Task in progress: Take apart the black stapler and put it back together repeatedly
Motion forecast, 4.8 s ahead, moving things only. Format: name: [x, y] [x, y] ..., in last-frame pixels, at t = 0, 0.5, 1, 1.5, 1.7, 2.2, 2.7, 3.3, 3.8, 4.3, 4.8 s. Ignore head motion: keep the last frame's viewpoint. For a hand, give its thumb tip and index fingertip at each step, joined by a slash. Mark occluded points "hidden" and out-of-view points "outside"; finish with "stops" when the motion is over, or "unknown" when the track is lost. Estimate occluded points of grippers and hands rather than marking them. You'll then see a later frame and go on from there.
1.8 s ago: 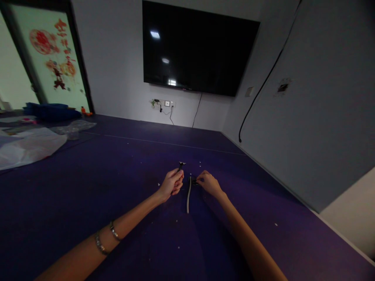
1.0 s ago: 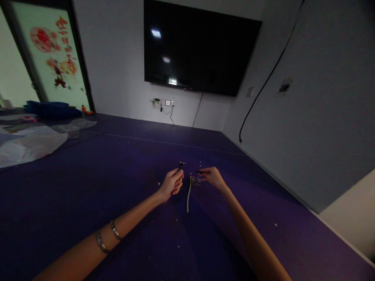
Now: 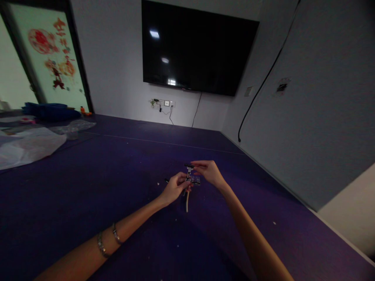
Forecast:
black and grey razor: [188, 179] [188, 179] [188, 179] [189, 179] [189, 179] [189, 179] [189, 179] [178, 169] [179, 171] [184, 184] [182, 188]
left hand: [193, 182]/[190, 180] [192, 181]/[189, 180] [192, 181]/[189, 180] [193, 182]/[189, 181] [193, 182]/[190, 181] [192, 181]/[190, 181] [193, 181]/[189, 180] [181, 165]/[185, 164] [181, 165]/[186, 167] [166, 174]/[169, 171] [165, 181]/[169, 181]
right hand: [194, 168]/[190, 163] [194, 169]/[189, 164] [195, 169]/[190, 164] [195, 169]/[195, 170] [196, 170]/[197, 170] [197, 169]/[197, 170] [196, 168]/[196, 169] [193, 167]/[192, 169] [180, 174]/[180, 180] [183, 184]/[188, 186] [183, 185]/[187, 183]

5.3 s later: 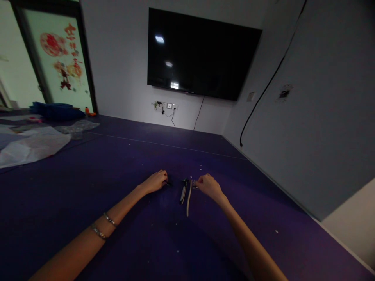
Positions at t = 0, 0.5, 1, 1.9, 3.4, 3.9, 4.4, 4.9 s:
black razor cartridge: [169, 183] [177, 179] [187, 180] [197, 179] [197, 183] [197, 183] hidden hidden
left hand: [166, 182]/[168, 184] [174, 180]/[176, 180] [183, 184]/[185, 182] [192, 185]/[194, 180] [195, 189]/[196, 183] [196, 189]/[197, 183] [196, 177]/[196, 174] [185, 196]/[180, 195]
right hand: [197, 182]/[198, 185] [196, 178]/[193, 178] [192, 181]/[190, 179] [204, 180]/[201, 180] [202, 185]/[198, 184] [202, 186]/[196, 184] [205, 182]/[200, 180] [205, 179]/[200, 177]

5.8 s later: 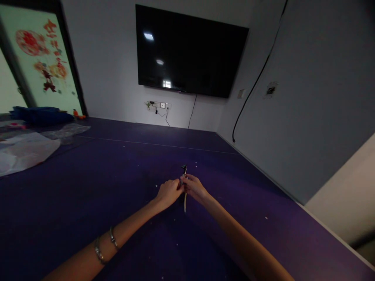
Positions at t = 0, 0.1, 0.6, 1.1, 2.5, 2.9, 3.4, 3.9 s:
black and grey razor: [184, 176] [186, 177] [223, 187] [246, 195] [244, 198] stops
long white toothbrush-like stick: [185, 191] [186, 192] [187, 192] [187, 192] [214, 191] [251, 190] [252, 200] [253, 201]
left hand: [182, 186]/[179, 188] [185, 187]/[182, 188] [189, 191]/[184, 195] [187, 193]/[183, 196] [214, 196]/[208, 196] [194, 185]/[193, 179] stops
right hand: [181, 177]/[182, 176] [182, 179]/[185, 177] [221, 188]/[220, 184] [248, 196]/[246, 198] [213, 185]/[215, 182] [247, 185]/[242, 184] [251, 196]/[250, 198] [251, 193]/[250, 194]

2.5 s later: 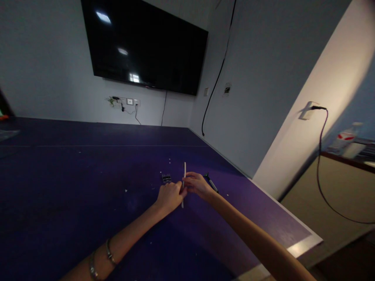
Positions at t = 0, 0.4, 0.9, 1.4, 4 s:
long white toothbrush-like stick: [184, 184] [215, 176] [218, 184] [219, 185] [211, 187]
bunch of razor cartridges: [166, 179] [167, 179] [166, 179] [167, 178] [220, 179]
left hand: [185, 189]/[180, 190] [167, 182]/[166, 177] [166, 183]/[167, 173] [165, 181]/[168, 174] [155, 199]/[161, 191]
right hand: [183, 179]/[185, 176] [213, 173]/[209, 173] [217, 181]/[216, 183] [217, 179]/[216, 180] [227, 179]/[220, 172]

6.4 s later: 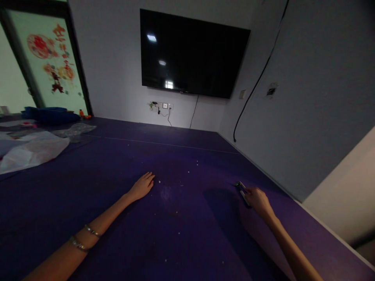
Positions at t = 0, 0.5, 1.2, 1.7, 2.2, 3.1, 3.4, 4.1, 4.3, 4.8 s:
black and grey razor: [243, 195] [242, 194] [210, 177] [198, 180] [181, 181] [179, 181] stops
long white toothbrush-like stick: [244, 188] [244, 188] [244, 188] [244, 188] [244, 188] [251, 197] [250, 196] [195, 183] [189, 183] [189, 183]
left hand: [153, 181]/[155, 176] [153, 181]/[155, 176] [196, 180]/[196, 184] [202, 179]/[198, 188] [184, 179]/[179, 182] [182, 184]/[177, 184] [182, 181]/[177, 184] [179, 177]/[177, 182] [176, 176]/[175, 180] [176, 176]/[174, 182]
right hand: [246, 192]/[244, 192] [246, 198]/[243, 198] [214, 182]/[212, 185] [202, 189]/[199, 188] [216, 192]/[213, 192] [253, 197]/[258, 201] [252, 199]/[256, 206] [194, 184]/[197, 188] [189, 183]/[191, 186] [201, 180]/[203, 183]

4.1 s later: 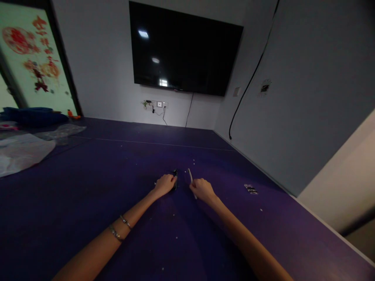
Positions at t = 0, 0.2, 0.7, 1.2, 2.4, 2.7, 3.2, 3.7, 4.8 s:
bunch of razor cartridges: [251, 190] [251, 190] [251, 190] [251, 187] [250, 189] [232, 183] [197, 177] stops
left hand: [175, 178]/[174, 183] [173, 176]/[172, 181] [172, 177]/[171, 183] [173, 177]/[171, 184] [174, 177]/[171, 184] [173, 177]/[171, 185] [173, 178]/[172, 184] [173, 178]/[172, 184] [154, 172]/[153, 169]
right hand: [192, 184]/[194, 189] [186, 183]/[188, 186] [198, 180]/[200, 183] [250, 186]/[249, 180] [256, 192]/[247, 184] [235, 186]/[228, 177] [200, 181]/[195, 172] [197, 181]/[191, 172] [207, 179]/[204, 175]

